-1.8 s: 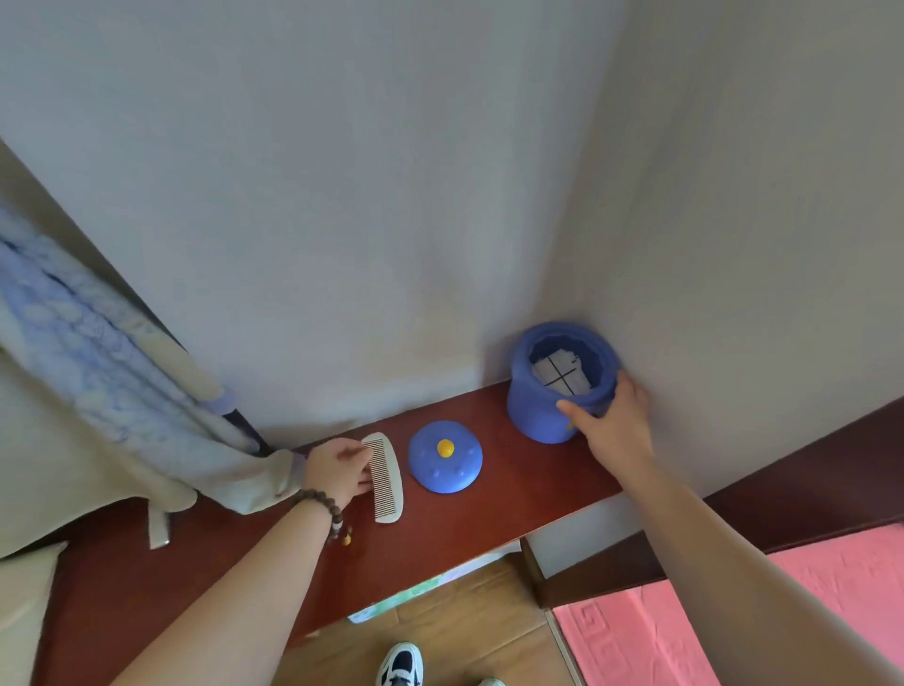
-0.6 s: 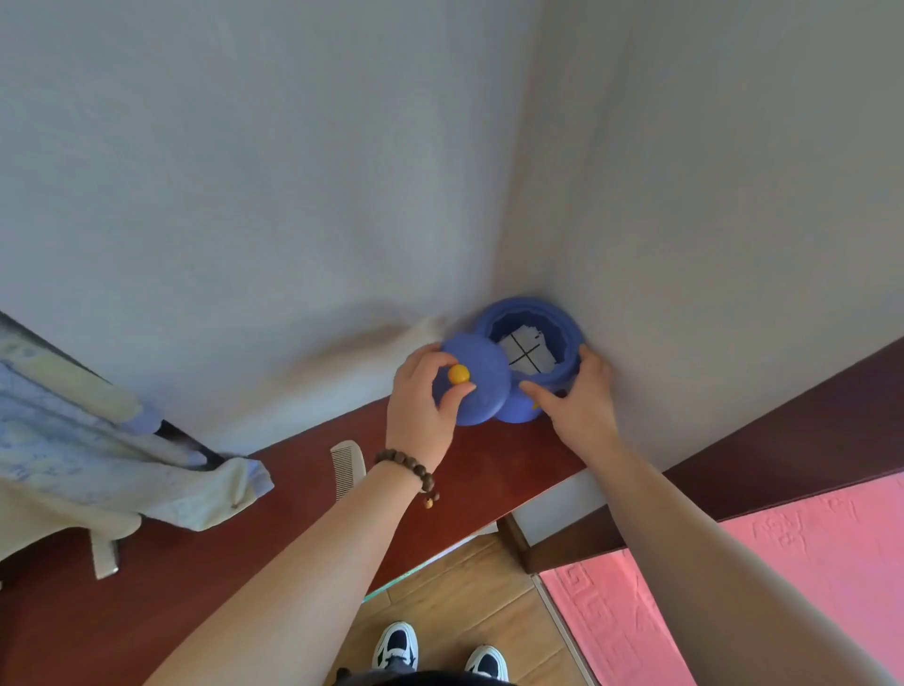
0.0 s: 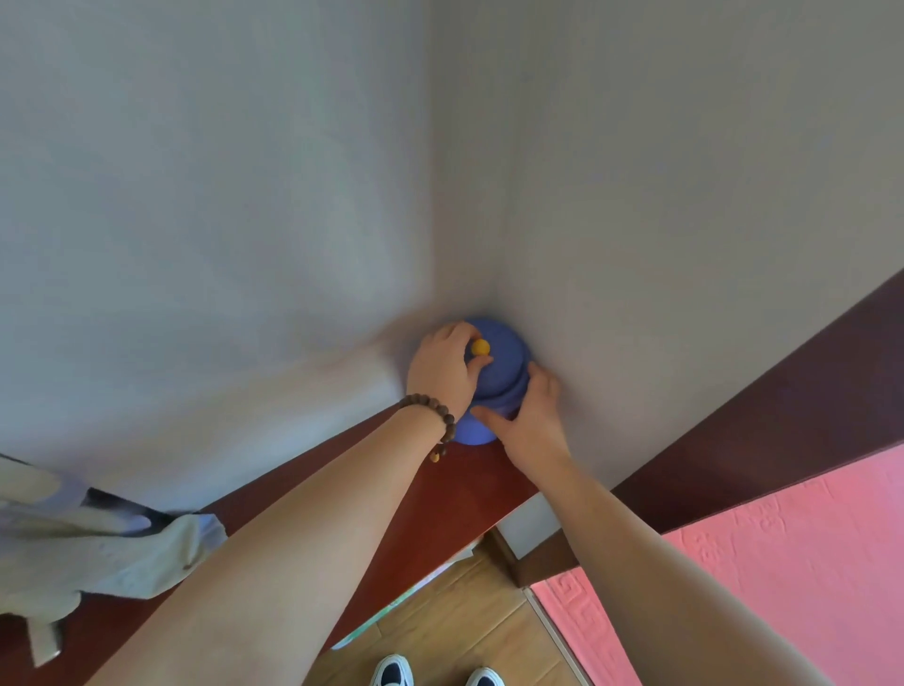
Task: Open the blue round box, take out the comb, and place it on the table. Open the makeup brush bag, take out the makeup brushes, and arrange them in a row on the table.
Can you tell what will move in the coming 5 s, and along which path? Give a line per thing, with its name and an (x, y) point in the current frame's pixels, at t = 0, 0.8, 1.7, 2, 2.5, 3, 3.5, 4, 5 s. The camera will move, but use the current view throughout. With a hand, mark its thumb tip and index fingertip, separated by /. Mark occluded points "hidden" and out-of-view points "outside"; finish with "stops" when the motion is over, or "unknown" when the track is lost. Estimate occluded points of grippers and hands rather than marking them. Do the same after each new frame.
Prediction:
left hand: (486, 353)/(477, 341) (442, 393)/(419, 356) outside outside outside outside outside outside outside
right hand: (473, 406)/(522, 360) (471, 420)/(529, 371) outside outside outside outside outside outside outside

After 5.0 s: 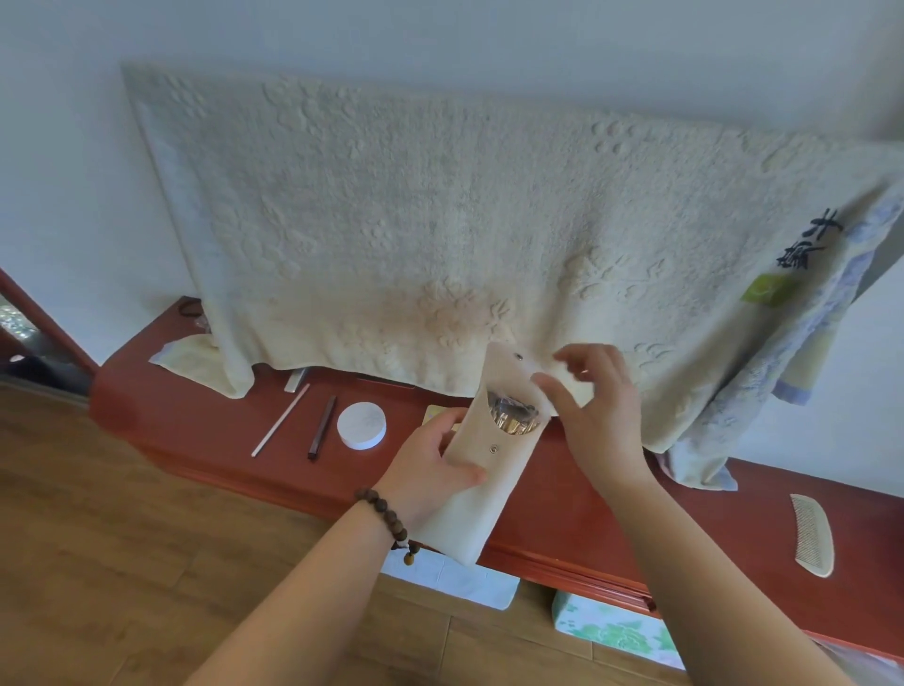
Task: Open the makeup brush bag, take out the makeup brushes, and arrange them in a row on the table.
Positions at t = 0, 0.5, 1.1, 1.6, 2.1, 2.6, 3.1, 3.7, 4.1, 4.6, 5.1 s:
cream makeup brush pouch: (482, 464) (475, 469) (450, 496) (386, 517) (382, 506) (425, 492) (438, 499) (439, 497) (423, 506) (374, 528) (370, 529)
makeup brush in clear sleeve: hidden (517, 407) (508, 409) (483, 465) stops
makeup brush in clear sleeve: hidden hidden hidden hidden hidden hidden (481, 420) (494, 412) (496, 398) (507, 453) (498, 453)
left hand: (485, 471)/(486, 418) (469, 477)/(477, 427) (443, 503)/(449, 460) (381, 520)/(379, 479) (384, 509)/(373, 470) (424, 498)/(419, 450) (435, 505)/(437, 460) (433, 505)/(439, 462) (416, 515)/(420, 470) (377, 538)/(371, 495) (370, 539)/(368, 495)
right hand: (538, 374)/(551, 357) (541, 358)/(547, 359) (513, 391)/(516, 397) (485, 446)/(494, 447) (475, 427)/(492, 437) (443, 448)/(458, 439) (484, 397)/(501, 372) (496, 392)/(505, 397) (514, 367)/(520, 370) (504, 431)/(518, 433) (488, 435)/(512, 433)

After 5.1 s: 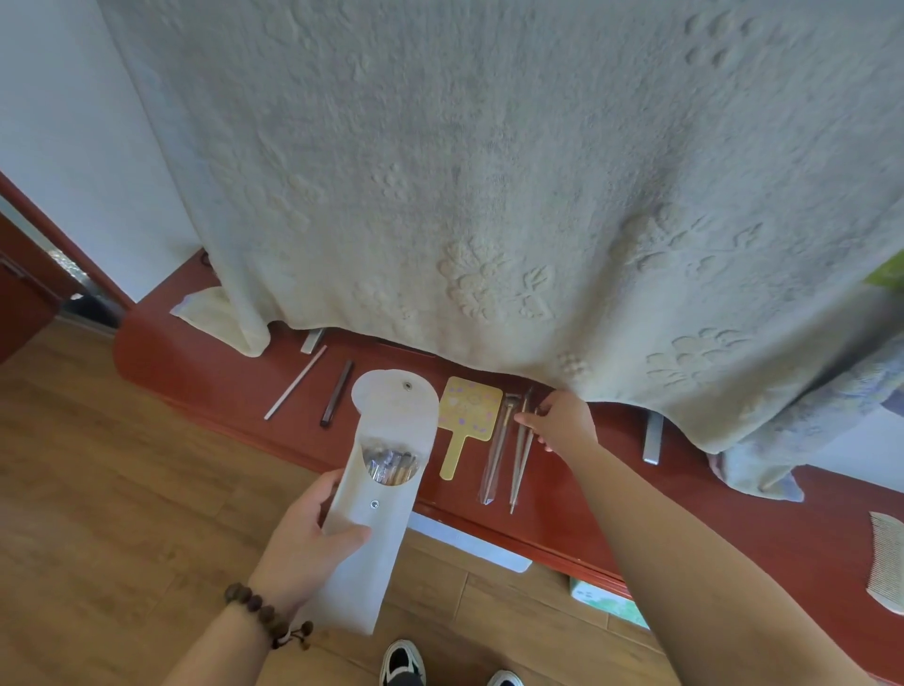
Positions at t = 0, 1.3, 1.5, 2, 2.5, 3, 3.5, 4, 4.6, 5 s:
cream makeup brush pouch: (371, 518) (375, 526) (377, 525) (385, 525) (405, 524) (491, 501) (544, 504) (565, 524) (586, 491) (599, 479)
thin gold makeup brush: (524, 460) (552, 442) (547, 442) (537, 465) (539, 456) stops
left hand: (371, 529)/(371, 482) (377, 538)/(371, 490) (379, 538)/(375, 488) (389, 539)/(384, 488) (403, 539)/(404, 484) (490, 484)/(499, 447) (550, 470)/(562, 446) (573, 496)/(585, 466) (605, 452)/(598, 444) (570, 461)/(545, 423)
right hand: (512, 416)/(539, 415) (514, 458)/(515, 447) (534, 448)/(535, 420) (522, 490)/(539, 458) (506, 421)/(516, 403) (542, 408)/(529, 409) (589, 446)/(572, 432) (615, 495)/(591, 462) (597, 505)/(616, 448) (614, 482)/(630, 443)

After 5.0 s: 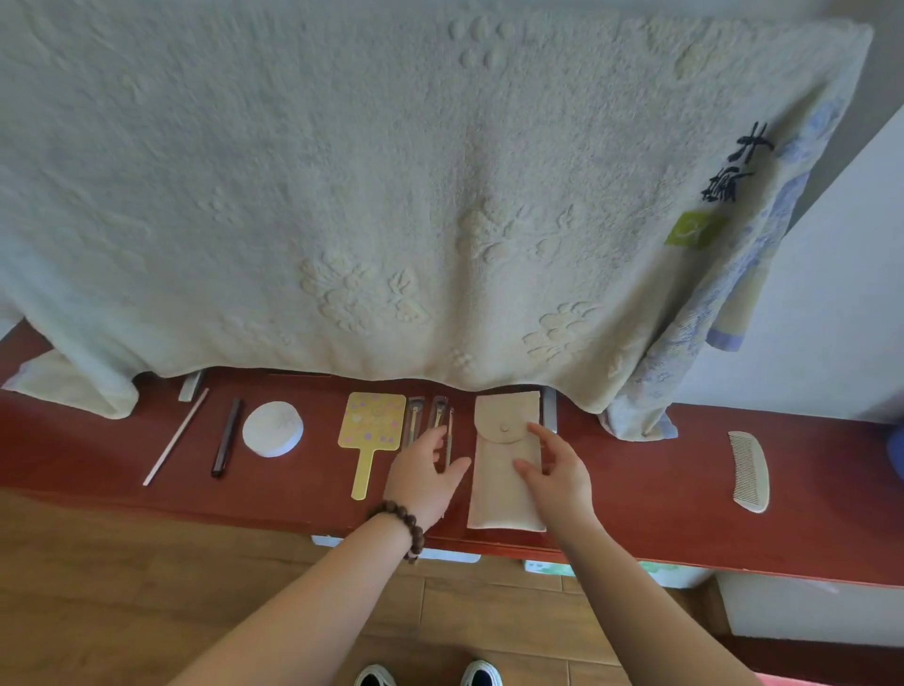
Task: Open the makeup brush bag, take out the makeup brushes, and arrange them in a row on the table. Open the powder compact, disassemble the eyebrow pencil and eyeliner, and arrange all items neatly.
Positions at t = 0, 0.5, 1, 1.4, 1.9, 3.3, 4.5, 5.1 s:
white comb: (750, 471) (750, 471) (758, 468) (727, 473) (588, 482) (566, 474) stops
white round powder compact: (273, 429) (273, 429) (273, 429) (273, 429) (273, 429) (252, 428) (115, 434) (264, 431)
left hand: (470, 453)/(445, 420) (497, 481)/(489, 434) (532, 521)/(519, 457) (530, 516)/(519, 455) (528, 518)/(515, 455) (172, 451)/(181, 413) (157, 474)/(171, 392) (237, 465)/(240, 410)
right hand: (517, 462)/(526, 421) (519, 465)/(532, 430) (706, 485)/(722, 462) (710, 486)/(723, 460) (577, 518)/(585, 475) (233, 450)/(265, 390) (152, 363)/(204, 394) (273, 367)/(320, 397)

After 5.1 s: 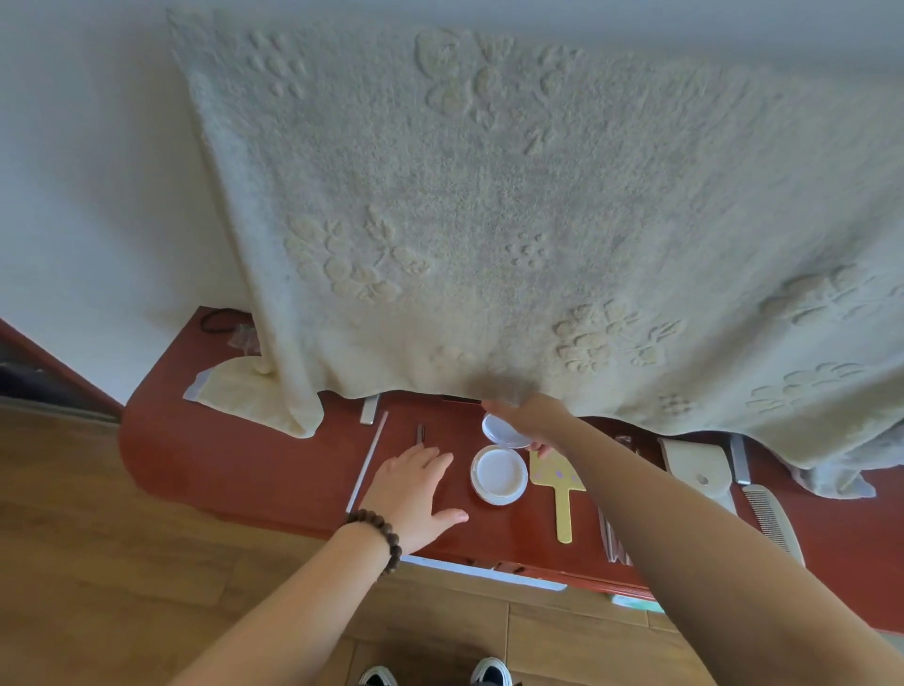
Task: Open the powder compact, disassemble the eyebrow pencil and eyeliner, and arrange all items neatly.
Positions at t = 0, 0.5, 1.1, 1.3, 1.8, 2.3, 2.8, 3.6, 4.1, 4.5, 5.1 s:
white round powder compact: (499, 471) (501, 464) (503, 461) (498, 459) (474, 441) stops
dark eyeliner pen: (420, 437) (420, 437) (420, 437) (420, 437) (420, 455) (377, 471) (388, 476) (386, 535) (434, 456) (435, 457) (430, 465)
short dark eyeliner cap: hidden hidden hidden hidden hidden hidden hidden (499, 401) (466, 443) (457, 463) (458, 463)
left hand: (468, 504)/(452, 443) (463, 495)/(445, 444) (446, 498)/(431, 453) (431, 496)/(415, 452) (373, 497)/(362, 455) (376, 462)/(381, 467) (385, 473)/(391, 471) (397, 523)/(390, 544) (436, 477)/(423, 458) (437, 466)/(424, 463) (380, 457)/(354, 441)
right hand: (483, 401)/(518, 433) (489, 398)/(522, 416) (482, 483)/(519, 448) (478, 472)/(517, 450) (424, 464)/(434, 459) (366, 485)/(378, 487) (396, 433)/(392, 416) (486, 406)/(489, 386) (455, 458)/(466, 428) (447, 467)/(457, 440) (456, 462)/(457, 437)

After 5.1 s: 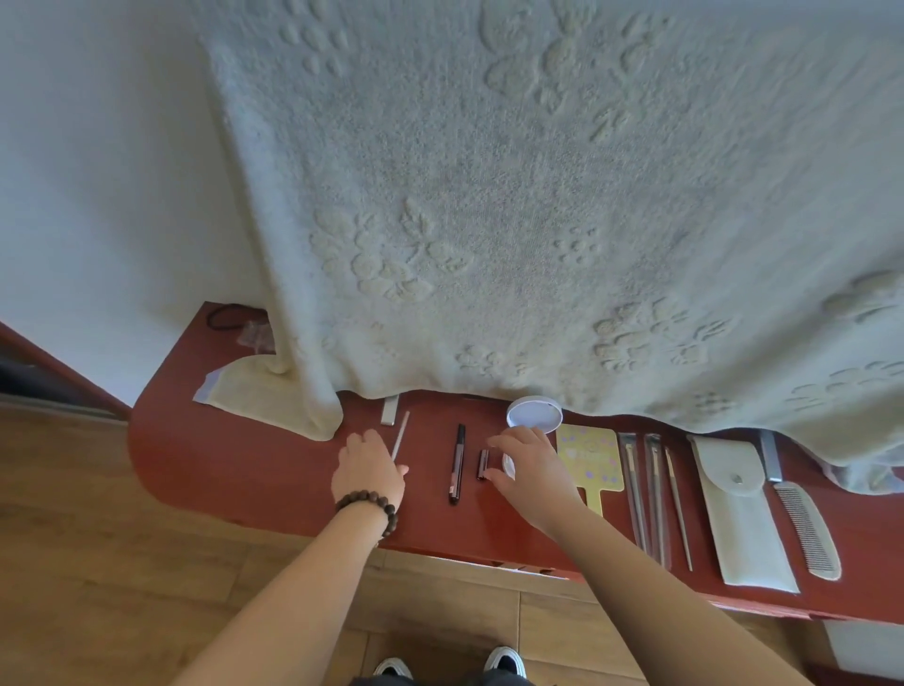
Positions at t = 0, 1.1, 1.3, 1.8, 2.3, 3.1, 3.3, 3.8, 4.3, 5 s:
white round powder compact: (533, 427) (533, 427) (533, 427) (533, 427) (533, 427) (533, 427) (533, 427) (533, 427) (533, 427) (509, 459)
slim pale pink eyebrow pencil: (395, 447) (409, 509) (390, 503) (370, 478) (405, 453) (410, 446) stops
small pale pink pencil cap: hidden hidden (435, 415) (450, 418) (437, 446) stops
left hand: (403, 460)/(376, 443) (421, 496)/(434, 497) (399, 501)/(409, 502) (379, 455)/(383, 458) (414, 451)/(407, 438) (410, 454)/(407, 452) (429, 497)/(419, 447) (437, 510)/(432, 458) (444, 506)/(435, 451) (463, 517)/(457, 460)
right hand: (486, 465)/(485, 438) (436, 433)/(420, 425) (443, 406)/(431, 398) (448, 412)/(449, 399) (429, 466)/(433, 427) (434, 459)/(447, 419) (446, 492)/(461, 446) (428, 501)/(442, 455) (454, 479)/(480, 428) (493, 469)/(540, 431)

